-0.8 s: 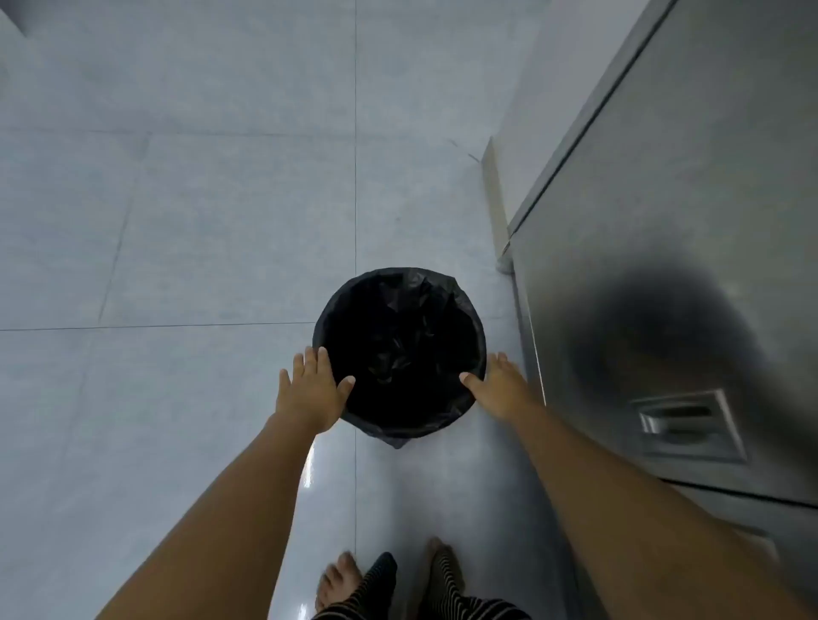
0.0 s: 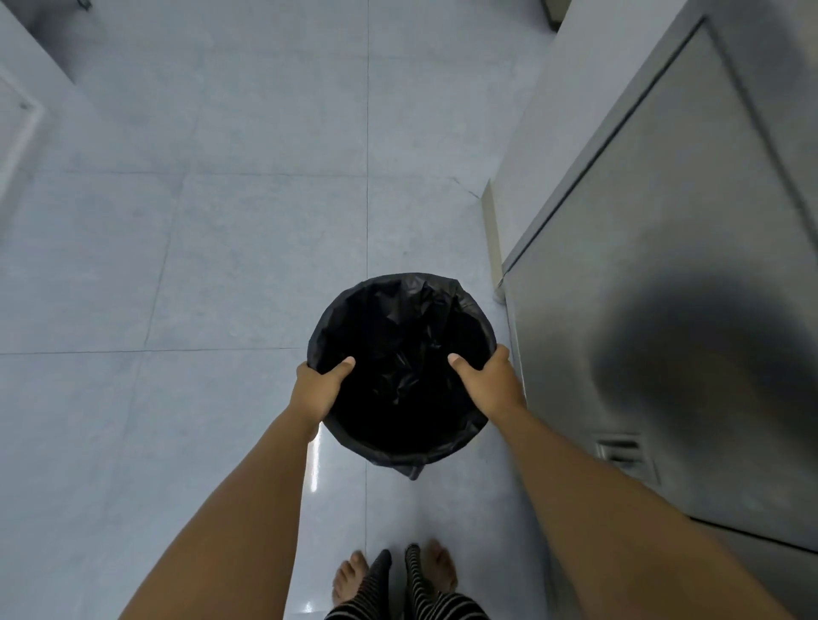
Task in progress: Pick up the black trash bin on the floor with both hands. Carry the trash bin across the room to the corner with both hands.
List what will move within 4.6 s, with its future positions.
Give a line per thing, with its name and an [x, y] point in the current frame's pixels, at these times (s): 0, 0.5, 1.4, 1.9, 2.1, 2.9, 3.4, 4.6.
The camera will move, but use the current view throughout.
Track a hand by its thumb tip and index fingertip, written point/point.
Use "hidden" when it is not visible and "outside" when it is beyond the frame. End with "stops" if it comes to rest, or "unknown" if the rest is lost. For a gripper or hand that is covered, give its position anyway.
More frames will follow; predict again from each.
black trash bin with liner: [401, 369] [399, 321] [350, 131] outside outside outside outside outside
left hand: [351, 356]/[326, 361] [288, 272]/[246, 293] outside/[182, 88] outside outside outside outside outside
right hand: [451, 352]/[486, 349] [505, 277]/[568, 281] [479, 24]/[563, 81] outside outside outside outside outside

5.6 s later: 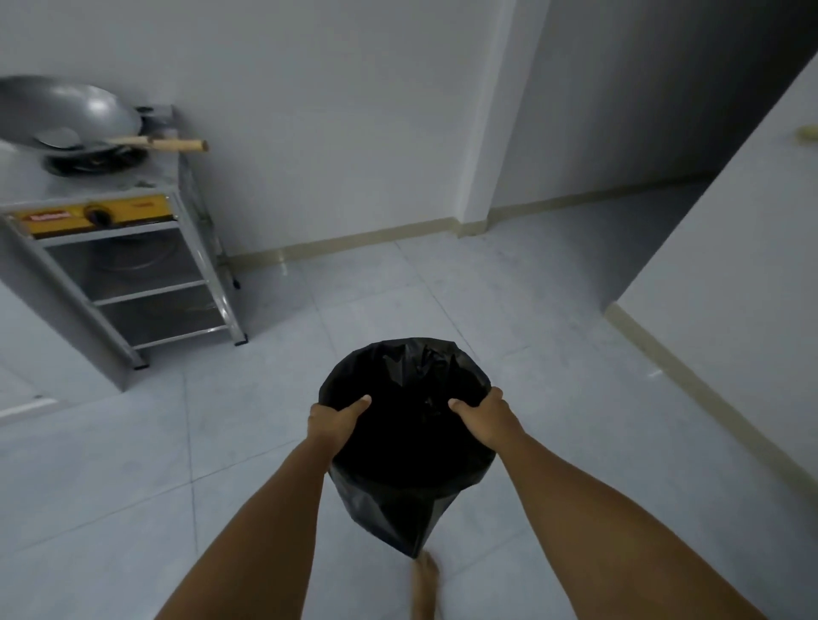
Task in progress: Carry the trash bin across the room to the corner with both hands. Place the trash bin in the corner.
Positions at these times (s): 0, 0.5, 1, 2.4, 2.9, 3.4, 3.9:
black trash bin with liner: [406, 433] [400, 353] [381, 314] [290, 226] [287, 268] stops
left hand: [370, 394]/[331, 406] [365, 327]/[329, 349] [348, 287]/[318, 312] [268, 214]/[255, 233] [270, 263]/[254, 279] [271, 276]/[249, 280] [272, 273]/[256, 274]
right hand: [448, 398]/[489, 393] [429, 312]/[457, 307] [405, 274]/[429, 273] [305, 208]/[324, 208] [299, 255]/[316, 250] [304, 266]/[319, 257] [306, 267]/[317, 259]

